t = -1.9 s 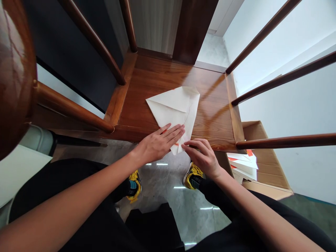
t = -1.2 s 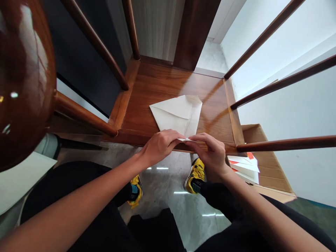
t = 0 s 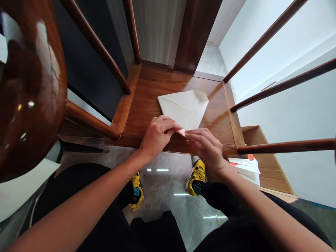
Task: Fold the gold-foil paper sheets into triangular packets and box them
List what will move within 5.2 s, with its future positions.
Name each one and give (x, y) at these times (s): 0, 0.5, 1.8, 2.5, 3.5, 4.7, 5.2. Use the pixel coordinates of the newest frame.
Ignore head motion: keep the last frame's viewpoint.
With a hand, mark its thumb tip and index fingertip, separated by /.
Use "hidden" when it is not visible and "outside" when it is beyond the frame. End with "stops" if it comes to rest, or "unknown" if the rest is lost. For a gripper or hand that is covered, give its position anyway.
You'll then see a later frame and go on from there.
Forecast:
white, orange and gold-foil paper sheet: (183, 111) (184, 112) (176, 122) (176, 122) (179, 138) (184, 127) (184, 127)
left hand: (176, 127)/(182, 129) (160, 141)/(175, 131) (153, 131)/(151, 119) (152, 130)/(153, 113) (147, 141)/(159, 137) (166, 125)/(168, 123) (167, 126)/(169, 124)
right hand: (190, 139)/(184, 138) (177, 150)/(172, 132) (200, 127)/(204, 115) (199, 126)/(204, 122) (206, 151)/(196, 140) (203, 138)/(204, 141) (203, 137)/(207, 141)

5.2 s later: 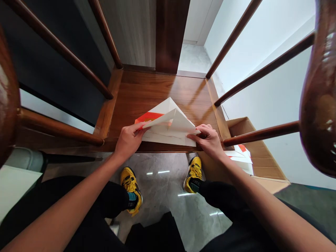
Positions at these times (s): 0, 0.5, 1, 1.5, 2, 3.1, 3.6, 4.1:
white, orange and gold-foil paper sheet: (168, 126) (169, 130) (166, 144) (173, 123) (167, 138) (168, 128) (167, 125) (171, 135)
left hand: (150, 127)/(153, 125) (141, 133)/(154, 131) (135, 153)/(150, 149) (132, 119)/(126, 108) (139, 141)/(150, 136) (144, 134)/(148, 124) (153, 132)/(153, 116) (168, 134)/(166, 128)
right hand: (188, 134)/(192, 137) (196, 145)/(186, 136) (196, 161)/(185, 154) (218, 122)/(220, 116) (197, 145)/(186, 135) (193, 136)/(193, 126) (182, 136)/(185, 121) (183, 146)/(187, 143)

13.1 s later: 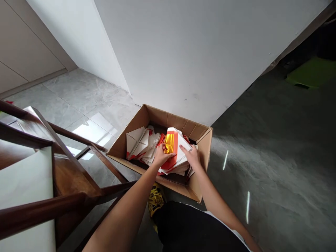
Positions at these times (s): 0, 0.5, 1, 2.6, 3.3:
stack of folded gold-foil paper packets: (175, 149) (196, 144) (178, 155) (181, 138) (179, 137)
left hand: (176, 154)/(167, 146) (172, 152)/(168, 149) (175, 150)/(174, 149) (154, 151)/(150, 134) (148, 142)/(145, 134)
right hand: (181, 148)/(185, 146) (203, 140)/(205, 137) (186, 143)/(186, 145) (182, 141)/(185, 139) (181, 141)/(184, 142)

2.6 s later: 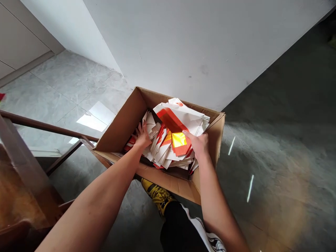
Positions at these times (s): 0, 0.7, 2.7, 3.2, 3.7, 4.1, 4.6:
stack of folded gold-foil paper packets: (181, 126) (179, 125) (175, 134) (168, 127) (176, 135) (184, 136) (175, 139)
left hand: (152, 141)/(146, 122) (144, 131)/(139, 123) (174, 149)/(181, 138) (167, 138)/(162, 135) (180, 137)/(183, 145) (174, 140)/(169, 140) (174, 145)/(164, 132)

